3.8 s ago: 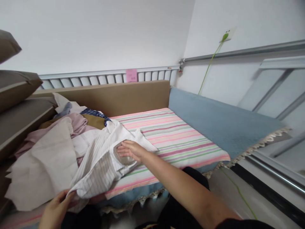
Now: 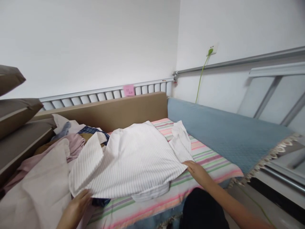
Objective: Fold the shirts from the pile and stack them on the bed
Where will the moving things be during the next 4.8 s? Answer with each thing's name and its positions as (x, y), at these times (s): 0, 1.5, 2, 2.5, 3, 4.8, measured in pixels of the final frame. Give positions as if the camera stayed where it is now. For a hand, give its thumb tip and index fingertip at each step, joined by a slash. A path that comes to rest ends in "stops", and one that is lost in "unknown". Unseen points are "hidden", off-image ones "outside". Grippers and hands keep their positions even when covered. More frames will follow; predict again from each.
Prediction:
white pinstriped shirt: (135, 160) (143, 174) (139, 168) (146, 165) (147, 158) (139, 157)
right hand: (188, 167)/(181, 164) (175, 202)/(182, 211) (173, 161)/(172, 155) (174, 160)/(173, 155) (174, 148)/(170, 146) (149, 129)/(151, 127)

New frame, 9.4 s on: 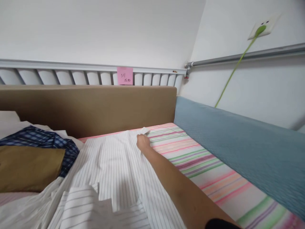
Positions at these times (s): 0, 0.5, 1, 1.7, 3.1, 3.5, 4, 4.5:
white pinstriped shirt: (117, 188) (114, 190) outside outside outside outside outside outside
right hand: (140, 141)/(138, 139) (134, 147)/(131, 146) (158, 179)/(153, 171) outside outside outside outside outside

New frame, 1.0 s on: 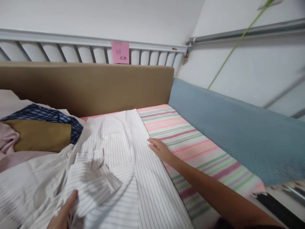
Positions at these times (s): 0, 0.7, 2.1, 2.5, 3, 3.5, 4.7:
white pinstriped shirt: (122, 175) (119, 203) (117, 197) (115, 200) (115, 205) (123, 181) (125, 157)
right hand: (149, 143)/(146, 139) outside/(188, 221) (164, 211)/(158, 192) (165, 212)/(159, 192) (163, 215)/(154, 197) (158, 172)/(141, 176) (154, 182)/(150, 165)

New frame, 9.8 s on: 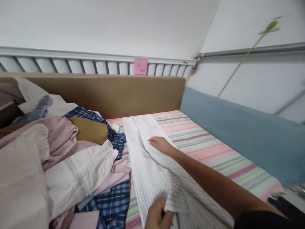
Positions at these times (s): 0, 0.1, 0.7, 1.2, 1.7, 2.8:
white pinstriped shirt: (160, 172) (162, 177) (170, 186) (160, 182) (160, 182) (165, 184)
left hand: (173, 206)/(175, 210) (171, 207)/(173, 210) (155, 210)/(155, 198) (171, 226)/outside unknown
right hand: (151, 142)/(149, 140) (167, 156)/(164, 154) (159, 199)/(156, 177) unknown

